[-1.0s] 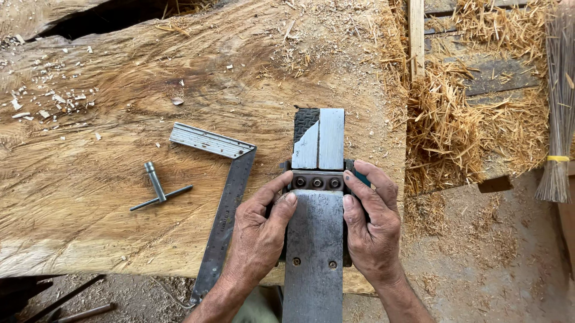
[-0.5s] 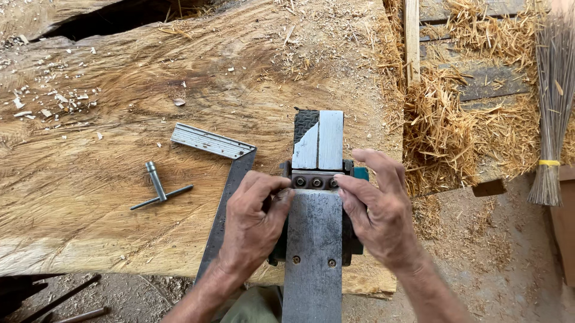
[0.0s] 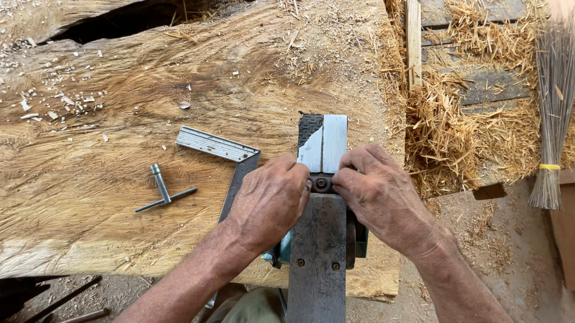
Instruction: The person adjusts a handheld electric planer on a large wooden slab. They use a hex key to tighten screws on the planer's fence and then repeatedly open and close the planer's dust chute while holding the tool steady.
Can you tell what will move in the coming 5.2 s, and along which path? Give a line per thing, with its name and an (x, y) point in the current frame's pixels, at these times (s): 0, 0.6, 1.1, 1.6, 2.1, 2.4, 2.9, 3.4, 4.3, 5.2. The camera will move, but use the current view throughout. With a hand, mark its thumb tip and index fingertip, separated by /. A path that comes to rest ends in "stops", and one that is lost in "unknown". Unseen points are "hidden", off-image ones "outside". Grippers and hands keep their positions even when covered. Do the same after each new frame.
teal and silver electric planer: (320, 214) (316, 215) (317, 215) (309, 219) (307, 220) (315, 216) (316, 212) (312, 208) (319, 212) (321, 215)
metal try square: (238, 182) (238, 182) (238, 182) (238, 182) (238, 182) (234, 178) (247, 191) (278, 201) (311, 186) (308, 188)
left hand: (304, 189)/(296, 184) (301, 180)/(294, 183) (299, 179)/(296, 179) (296, 189)/(294, 184) (286, 185)/(282, 179) (231, 219)/(225, 193) (246, 222)/(238, 212) (276, 241)/(261, 199) (310, 239)/(291, 184) (306, 241)/(288, 188)
right hand: (336, 195)/(334, 186) (338, 185)/(343, 184) (338, 185)/(339, 184) (331, 186)/(338, 181) (330, 182)/(335, 184) (361, 202)/(367, 180) (364, 204)/(367, 179) (357, 201)/(364, 175) (361, 207)/(369, 173) (362, 209)/(370, 175)

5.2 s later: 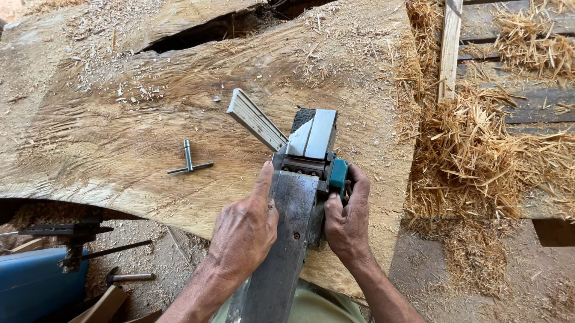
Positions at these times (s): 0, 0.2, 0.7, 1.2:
metal try square: (277, 163) (297, 171) (311, 179) (312, 182)
left hand: (272, 212)/(261, 161) (285, 223)/(281, 168) (297, 232)/(295, 173) (298, 230)/(294, 175)

